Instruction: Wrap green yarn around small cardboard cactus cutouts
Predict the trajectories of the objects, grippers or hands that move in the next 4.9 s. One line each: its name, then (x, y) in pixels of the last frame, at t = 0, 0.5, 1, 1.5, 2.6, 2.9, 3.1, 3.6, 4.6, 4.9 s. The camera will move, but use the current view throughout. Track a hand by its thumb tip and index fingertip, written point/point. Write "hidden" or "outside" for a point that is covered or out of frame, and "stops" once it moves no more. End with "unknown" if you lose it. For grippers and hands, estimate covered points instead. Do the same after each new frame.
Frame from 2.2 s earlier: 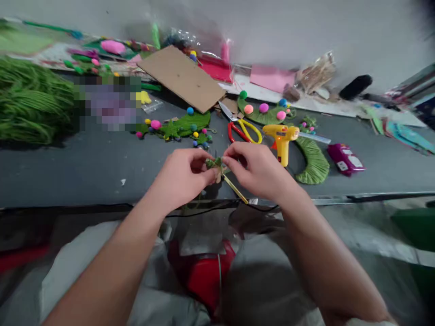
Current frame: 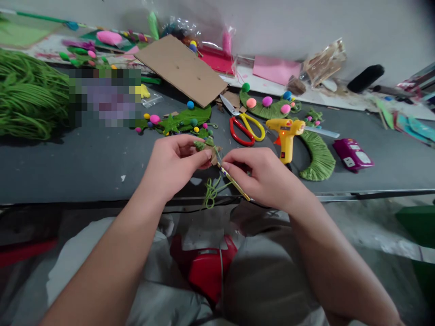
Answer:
small cardboard cactus cutout: (211, 151) (215, 162) (211, 158) (212, 153) (211, 156) (208, 160) (205, 152) (210, 161) (206, 150) (210, 166)
green yarn strand: (213, 188) (213, 192) (217, 189) (216, 191) (216, 189) (219, 187) (219, 187) (218, 188) (219, 190) (222, 186)
left hand: (217, 152)/(213, 148) (220, 164)/(218, 156) (220, 161)/(216, 160) (216, 156)/(212, 148) (215, 159)/(212, 149) (216, 164)/(212, 161) (213, 155)/(210, 153) (213, 162)/(213, 155) (210, 152)/(207, 144) (219, 170)/(216, 167)
right hand: (227, 167)/(225, 175) (226, 162)/(222, 169) (225, 163)/(225, 171) (225, 165)/(220, 171) (222, 155)/(215, 161) (222, 151)/(222, 157) (219, 156)/(218, 161) (221, 159)/(214, 163) (221, 166)/(215, 174) (223, 160)/(222, 164)

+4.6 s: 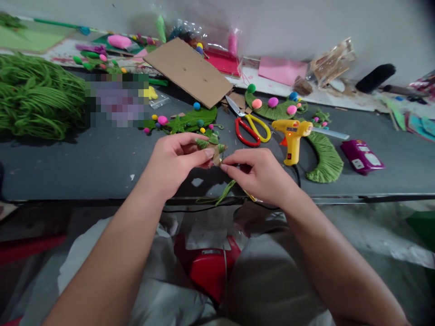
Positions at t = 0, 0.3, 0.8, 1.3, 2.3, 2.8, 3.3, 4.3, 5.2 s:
small cardboard cactus cutout: (213, 150) (217, 166) (210, 148) (216, 157) (218, 156) (214, 158) (214, 151) (220, 162) (210, 142)
green yarn strand: (226, 190) (228, 187) (223, 185) (223, 187) (222, 188) (219, 186) (218, 186) (221, 186) (218, 184)
left hand: (217, 152)/(214, 145) (226, 171)/(223, 168) (216, 150)/(212, 146) (220, 161)/(217, 152) (221, 160)/(218, 151) (225, 162)/(218, 158) (218, 153)/(215, 146) (227, 165)/(223, 163) (215, 144)/(213, 138)
right hand: (227, 167)/(221, 174) (229, 160)/(228, 164) (226, 164)/(223, 170) (227, 160)/(222, 166) (228, 161)/(219, 165) (229, 162)/(227, 170) (228, 162)/(222, 167) (230, 146)/(237, 159) (220, 145)/(215, 156)

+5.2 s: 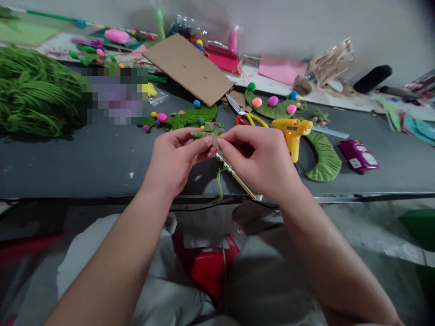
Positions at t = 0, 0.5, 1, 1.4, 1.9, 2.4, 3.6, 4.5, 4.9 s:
small cardboard cactus cutout: (211, 139) (219, 150) (220, 161) (217, 157) (211, 143) (218, 147) (222, 153) (221, 163) (211, 148)
green yarn strand: (220, 182) (220, 182) (224, 183) (224, 184) (223, 183) (224, 182) (224, 184) (234, 184) (228, 188)
left hand: (217, 142)/(214, 136) (220, 155)/(221, 145) (226, 166)/(224, 167) (223, 161)/(221, 160) (219, 146)/(216, 143) (225, 150)/(221, 145) (223, 156)/(222, 147) (226, 168)/(225, 168) (220, 154)/(216, 153)
right hand: (221, 143)/(216, 154) (226, 155)/(220, 159) (233, 157)/(236, 166) (226, 150)/(228, 163) (224, 155)/(220, 162) (229, 143)/(224, 147) (234, 160)/(224, 167) (227, 151)/(236, 163) (220, 159)/(223, 171)

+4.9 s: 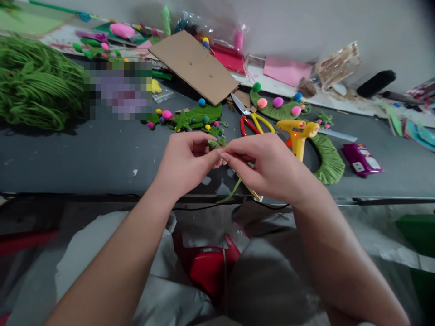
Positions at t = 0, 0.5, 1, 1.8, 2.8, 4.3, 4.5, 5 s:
small cardboard cactus cutout: (218, 147) (220, 139) (231, 155) (221, 146) (218, 143) (224, 158) (222, 163) (218, 154)
green yarn strand: (235, 188) (236, 189) (237, 186) (239, 188) (241, 189) (245, 190) stops
left hand: (226, 153)/(223, 152) (226, 143)/(221, 134) (231, 159)/(228, 147) (226, 146)/(224, 142) (223, 146)/(221, 141) (229, 160)/(224, 152) (227, 166)/(225, 164) (223, 157)/(223, 154)
right hand: (227, 159)/(229, 170) (238, 160)/(236, 171) (237, 169)/(236, 174) (233, 158)/(234, 168) (233, 155)/(232, 162) (234, 163)/(230, 166) (235, 157)/(233, 161) (235, 156)/(232, 160)

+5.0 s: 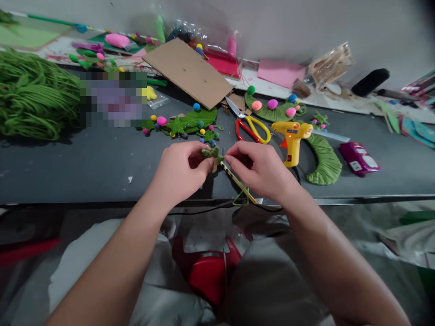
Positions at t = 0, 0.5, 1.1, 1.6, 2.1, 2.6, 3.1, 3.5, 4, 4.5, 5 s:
small cardboard cactus cutout: (213, 158) (211, 147) (214, 168) (208, 155) (213, 161) (216, 168) (215, 168) (211, 155) (208, 150) (212, 155) (207, 147)
green yarn strand: (241, 195) (239, 197) (242, 194) (239, 197) (240, 194) (240, 191) (240, 189) (236, 188) (241, 189) stops
left hand: (217, 161)/(217, 159) (215, 149)/(212, 143) (218, 169)/(218, 166) (213, 157)/(212, 155) (215, 163)/(213, 155) (218, 170)/(217, 152) (216, 170)/(219, 151) (213, 157)/(207, 142) (215, 154)/(205, 137) (214, 161)/(213, 144) (211, 151)/(203, 138)
right hand: (229, 160)/(226, 165) (228, 159)/(221, 161) (227, 158)/(227, 163) (223, 163)/(222, 167) (222, 165)/(217, 168) (222, 171)/(228, 167) (241, 192)/(231, 176) (235, 194)/(227, 167) (230, 161)/(235, 165) (229, 147)/(235, 154) (221, 163)/(227, 170)

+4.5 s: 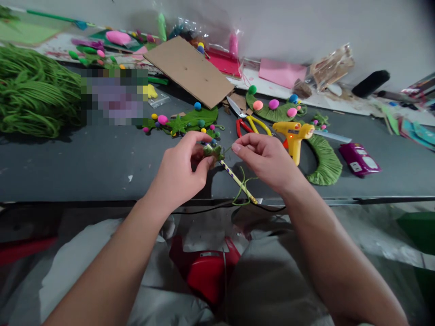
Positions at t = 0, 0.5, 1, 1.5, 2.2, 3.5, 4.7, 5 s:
small cardboard cactus cutout: (213, 154) (208, 146) (215, 160) (214, 154) (221, 168) (221, 166) (216, 154) (221, 162)
green yarn strand: (242, 188) (241, 191) (240, 191) (240, 193) (242, 188) (241, 190) (237, 196) (241, 188)
left hand: (215, 161)/(214, 143) (212, 150)/(204, 137) (217, 162)/(215, 149) (220, 157)/(214, 146) (226, 171)/(221, 158) (222, 168)/(220, 154) (220, 156)/(214, 144) (224, 164)/(220, 151)
right hand: (231, 146)/(236, 153) (223, 162)/(228, 170) (226, 165)/(229, 169) (227, 165)/(230, 170) (230, 160)/(233, 166) (235, 161)/(231, 165) (228, 161)/(227, 166) (233, 157)/(230, 161)

